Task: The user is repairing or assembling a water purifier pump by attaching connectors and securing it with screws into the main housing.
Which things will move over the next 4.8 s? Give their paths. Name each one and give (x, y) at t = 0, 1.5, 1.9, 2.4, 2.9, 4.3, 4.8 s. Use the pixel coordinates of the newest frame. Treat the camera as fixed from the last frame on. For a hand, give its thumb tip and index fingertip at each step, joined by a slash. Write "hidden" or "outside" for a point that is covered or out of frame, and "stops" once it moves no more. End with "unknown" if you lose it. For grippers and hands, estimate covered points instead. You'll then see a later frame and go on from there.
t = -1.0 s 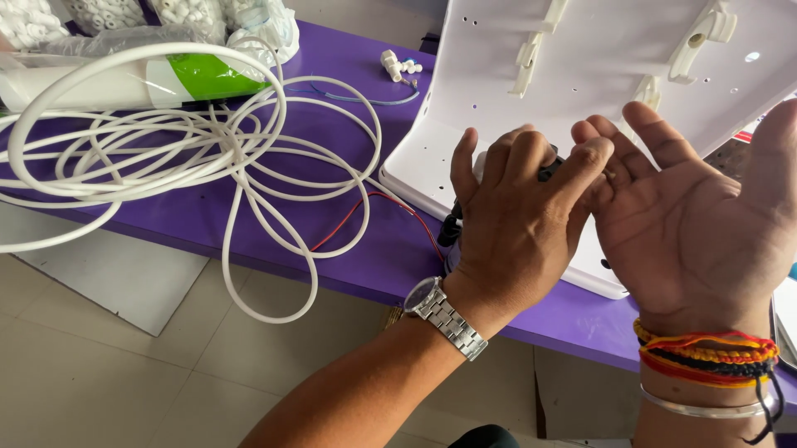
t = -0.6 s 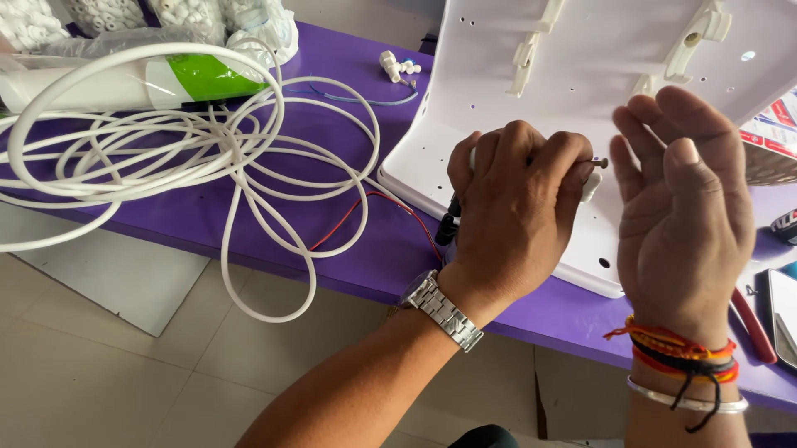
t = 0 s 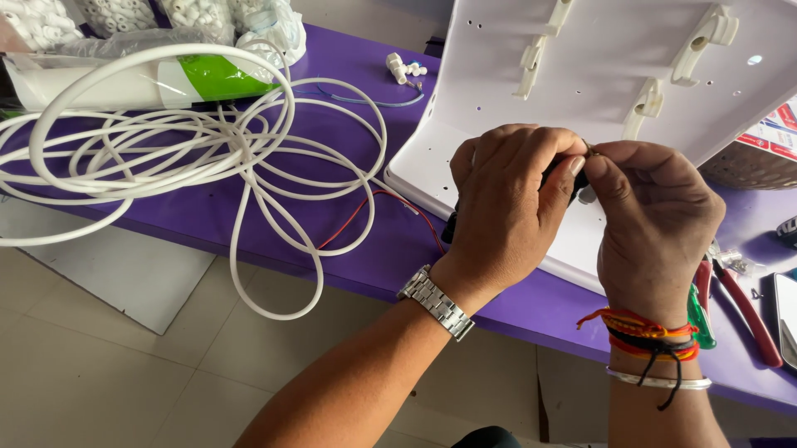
black cylindrical water pump: (517, 205) (505, 204) (496, 207) (502, 206) (502, 209) (514, 190) (506, 209)
small metal screw: (588, 149) (434, 210) (442, 212) hidden hidden hidden hidden
left hand: (578, 163)/(570, 151) (433, 213)/(433, 210) (443, 216)/(436, 221) (452, 217)/(446, 222) (453, 212)/(443, 195) (542, 182)/(510, 84) (543, 187)/(519, 117)
right hand: (597, 162)/(600, 156) (492, 227)/(551, 132) (486, 229)/(544, 132) (487, 225)/(549, 131) (488, 224)/(549, 132) (448, 241)/(543, 201) (544, 211)/(540, 198)

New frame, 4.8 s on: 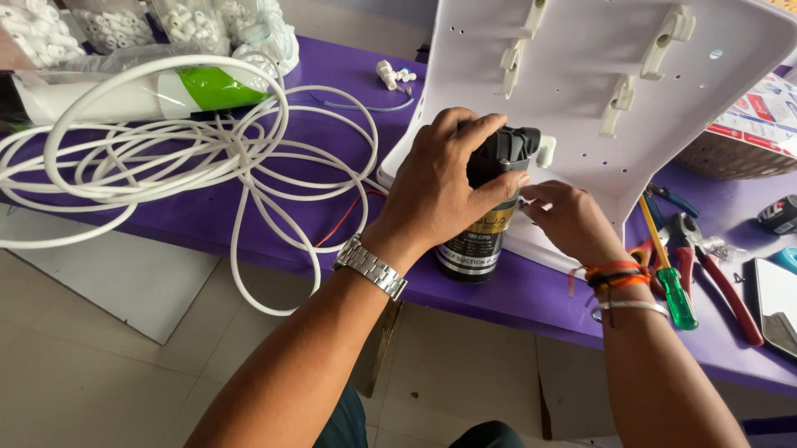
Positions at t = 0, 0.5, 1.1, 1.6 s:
right hand: (530, 207)/(526, 195) (520, 207)/(529, 207) (610, 162)/(593, 157) (516, 187)/(517, 181)

